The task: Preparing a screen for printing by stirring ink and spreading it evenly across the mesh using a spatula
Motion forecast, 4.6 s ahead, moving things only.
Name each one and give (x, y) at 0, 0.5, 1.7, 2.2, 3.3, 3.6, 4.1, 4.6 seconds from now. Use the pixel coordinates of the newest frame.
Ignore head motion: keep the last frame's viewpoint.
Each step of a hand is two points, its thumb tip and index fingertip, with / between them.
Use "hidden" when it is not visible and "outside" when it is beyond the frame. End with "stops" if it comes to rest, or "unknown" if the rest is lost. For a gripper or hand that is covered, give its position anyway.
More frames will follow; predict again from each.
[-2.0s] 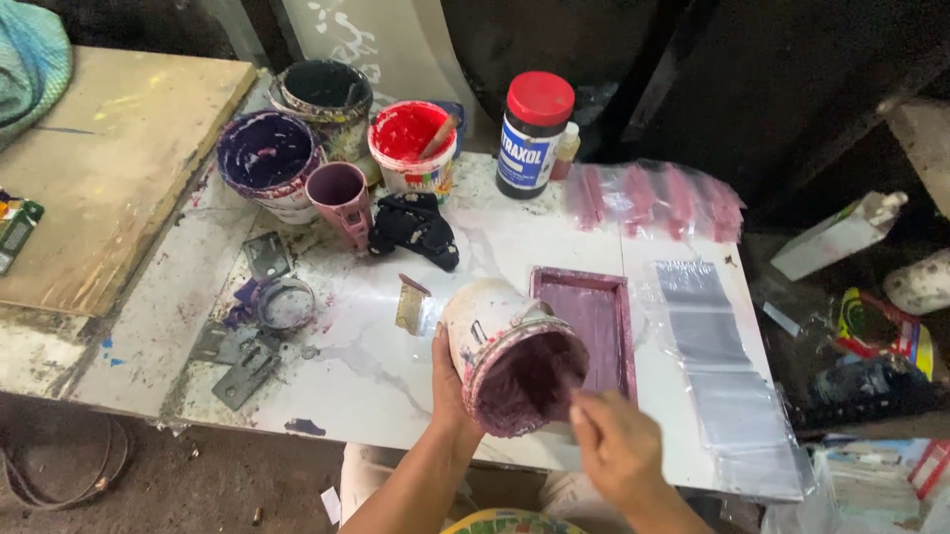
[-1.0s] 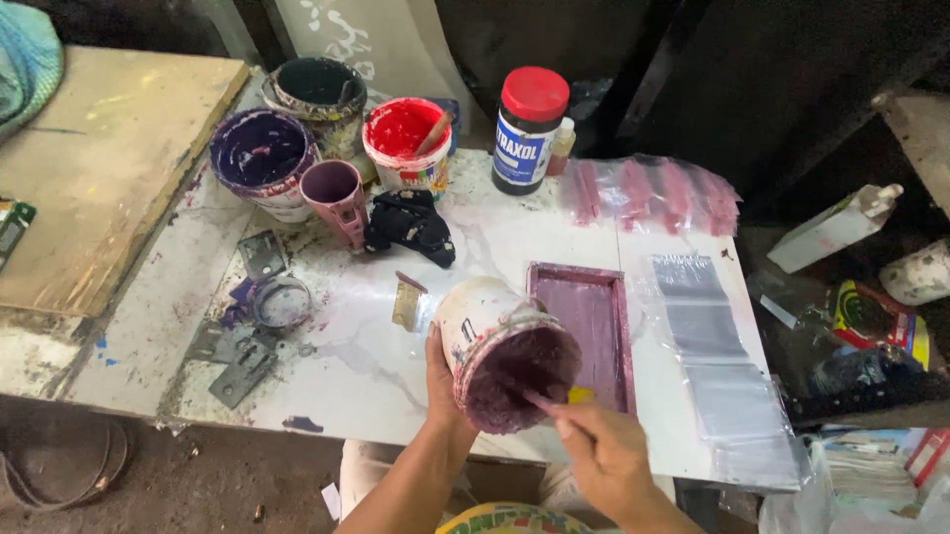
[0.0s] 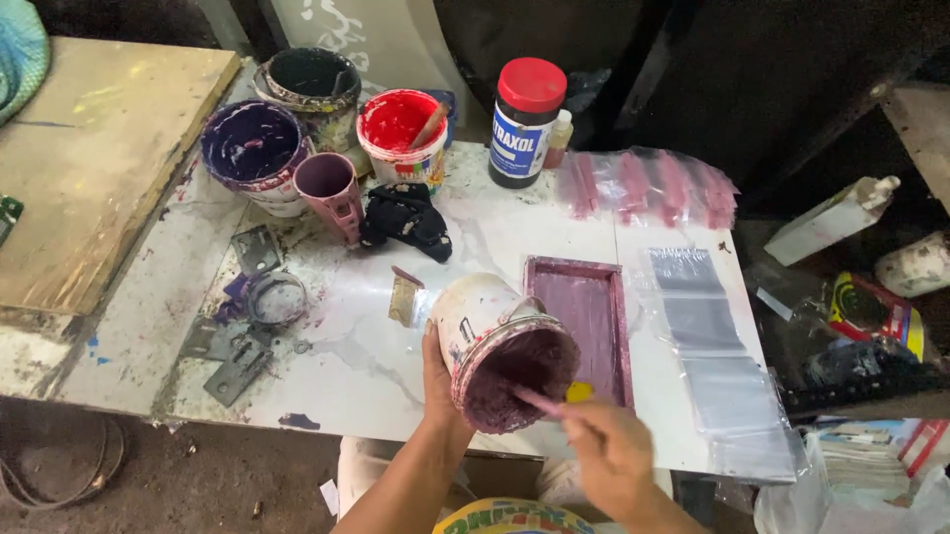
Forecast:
white tub of mauve ink: (503, 352) (507, 350) (508, 358) stops
ink-coated stirring spatula: (548, 405) (565, 382) (567, 393) (558, 412) (581, 399) (555, 422) (578, 396) (557, 423)
left hand: (431, 322)/(470, 313) (433, 319)/(476, 312) (437, 324)/(468, 315) (442, 327)/(479, 320) stops
right hand: (569, 422)/(560, 408) (572, 408)/(568, 395) (597, 424)/(588, 405) (576, 429)/(560, 417) (603, 439)/(595, 416) (570, 445)/(559, 429) (586, 428)/(583, 414) (593, 447)/(573, 429)

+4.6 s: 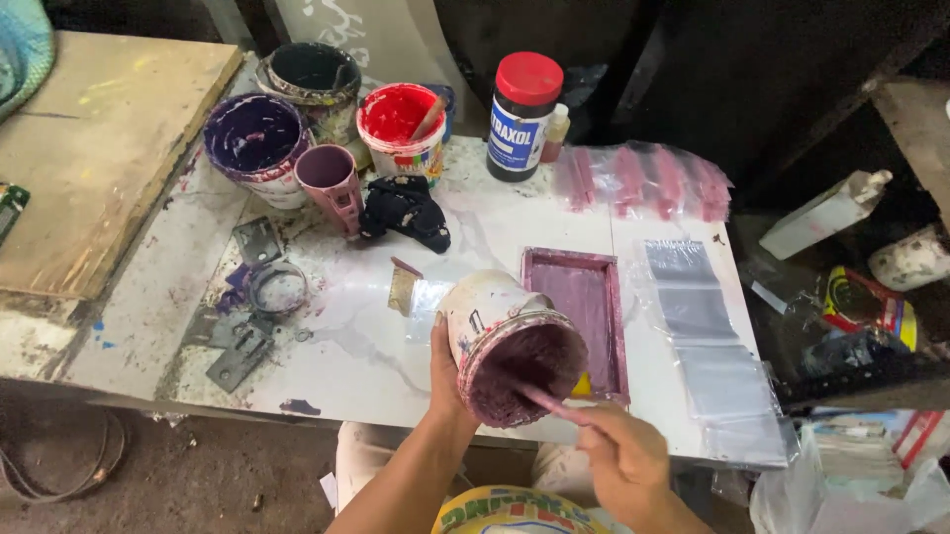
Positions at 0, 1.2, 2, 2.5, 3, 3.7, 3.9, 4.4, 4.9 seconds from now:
white tub of mauve ink: (511, 347) (581, 373) (583, 392) (590, 422) (602, 414) (615, 390) (618, 389) (604, 390) (589, 368)
ink-coated stirring spatula: (552, 405) (612, 456) (624, 473) (609, 519) (681, 496) (686, 468) (683, 461) (644, 454) (617, 441)
left hand: (441, 316)/(484, 307) (515, 319)/(566, 315) (507, 346)/(563, 334) (512, 372)/(572, 364) (524, 365)/(587, 354) (539, 336)/(607, 332) (544, 336)/(611, 333) (533, 340)/(596, 336) (514, 323)/(568, 312)
right hand: (587, 428)/(567, 410) (619, 486)/(612, 459) (641, 521)/(641, 499) outside/(617, 532) outside/(697, 524) (707, 504)/(689, 466) (683, 505)/(688, 486) (660, 482)/(646, 462) (639, 473)/(632, 459)

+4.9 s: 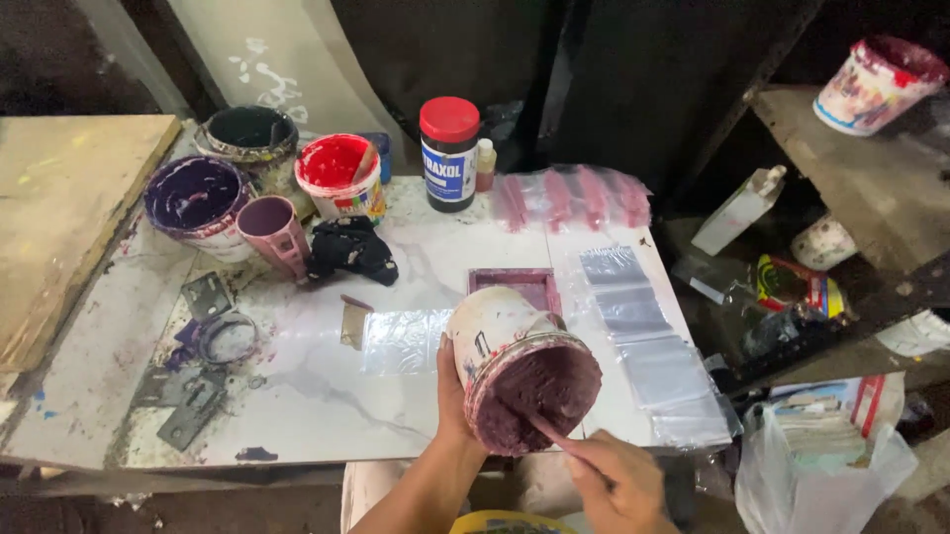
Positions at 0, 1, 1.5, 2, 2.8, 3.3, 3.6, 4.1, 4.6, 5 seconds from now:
white tub of mauve ink: (522, 369) (514, 363) (510, 363) (506, 361) (505, 359) (507, 361) stops
ink-coated stirring spatula: (551, 432) (541, 416) (566, 405) (560, 409) (550, 413) (568, 400) (548, 421) (574, 403) (530, 439) (571, 403)
left hand: (446, 336)/(501, 321) (438, 334)/(484, 324) (431, 332)/(475, 319) (428, 332)/(468, 319) (430, 328)/(473, 316) (428, 331)/(471, 317) (430, 337)/(478, 326) (428, 334)/(478, 322) (432, 333)/(489, 326) (430, 335)/(486, 328)
right hand: (572, 458)/(566, 447) (551, 441)/(549, 431) (581, 427)/(567, 403) (580, 447)/(578, 426) (583, 443)/(574, 430) (577, 436)/(569, 414) (574, 441)/(562, 431) (593, 437)/(586, 418) (546, 466)/(540, 458) (580, 445)/(579, 425)

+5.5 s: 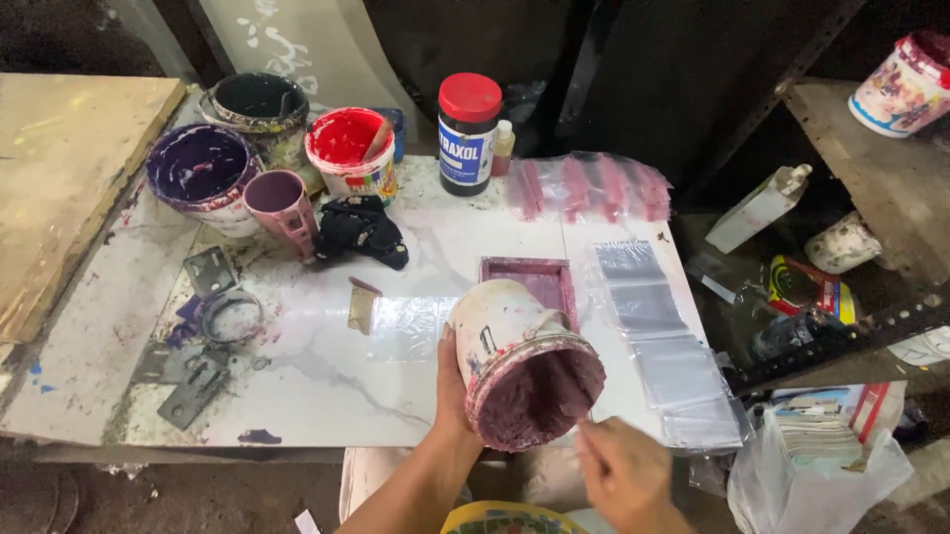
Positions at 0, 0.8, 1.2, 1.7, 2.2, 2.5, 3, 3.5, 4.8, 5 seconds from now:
ink-coated stirring spatula: (576, 411) (537, 436) (587, 400) (570, 411) (545, 430) (557, 437) (569, 413) (546, 432) (556, 426) (589, 408)
right hand: (580, 439)/(579, 425) (553, 464)/(543, 449) (601, 438)/(594, 406) (576, 439)/(570, 425) (557, 457)/(552, 447) (582, 459)/(570, 453) (574, 446)/(572, 432) (562, 461)/(553, 446) (571, 450)/(564, 439) (595, 434)/(594, 416)

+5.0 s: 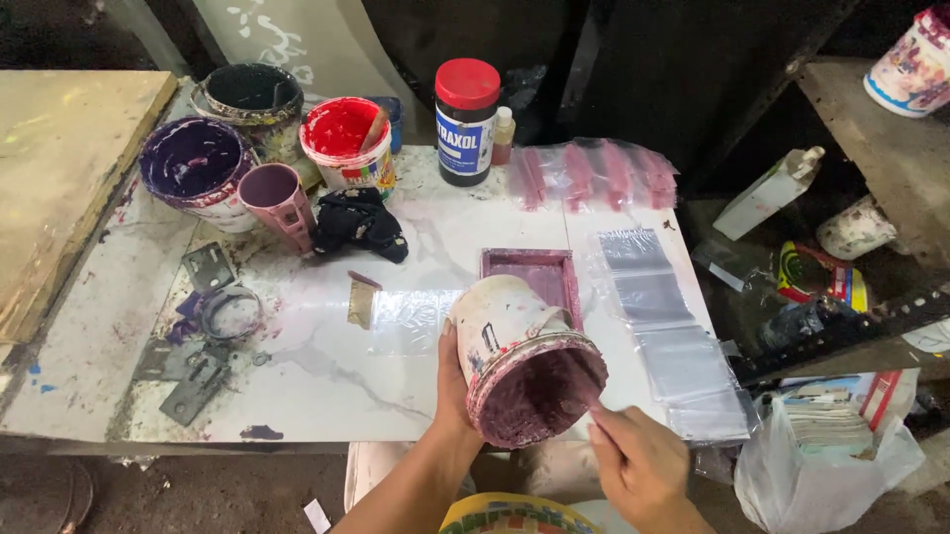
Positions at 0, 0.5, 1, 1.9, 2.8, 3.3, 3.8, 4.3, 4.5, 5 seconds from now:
ink-coated stirring spatula: (591, 400) (558, 416) (572, 400) (571, 418) (588, 404) (594, 397) (567, 408) (565, 408) (589, 406) (599, 403)
right hand: (597, 426)/(596, 408) (571, 440)/(565, 429) (584, 419)/(577, 405) (597, 440)/(582, 424) (606, 450)/(604, 426) (603, 422)/(598, 409) (578, 436)/(572, 423) (577, 428)/(569, 414) (619, 447)/(612, 429) (610, 437)/(601, 420)

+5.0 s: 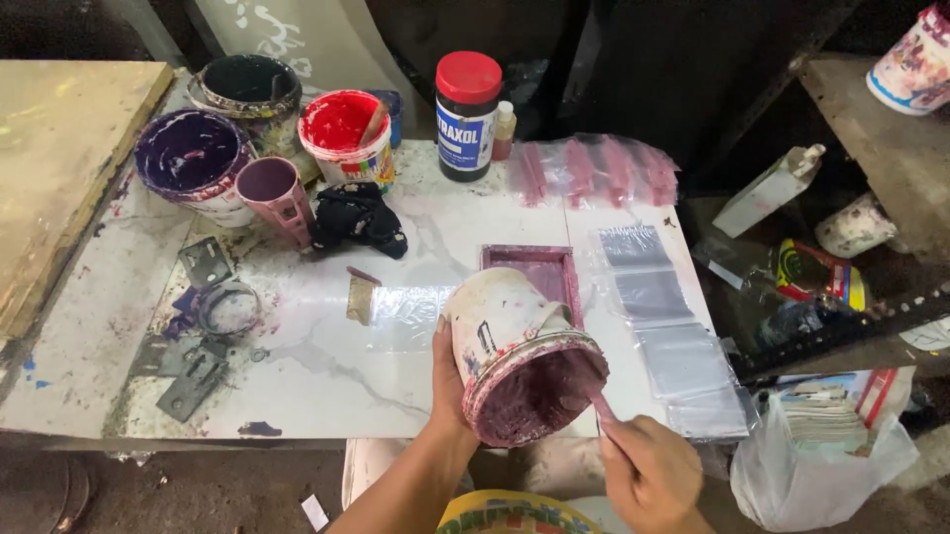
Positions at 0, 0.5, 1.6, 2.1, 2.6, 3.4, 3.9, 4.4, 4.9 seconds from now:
ink-coated stirring spatula: (600, 402) (577, 404) (568, 419) (569, 408) (589, 398) (596, 404) (556, 428) (567, 419) (558, 421)
right hand: (610, 435)/(601, 419) (584, 433)/(581, 421) (596, 443)/(584, 432) (583, 433)/(574, 412) (603, 412)/(594, 402) (601, 435)/(601, 416) (569, 454)/(563, 433) (574, 442)/(571, 428) (573, 444)/(563, 428)

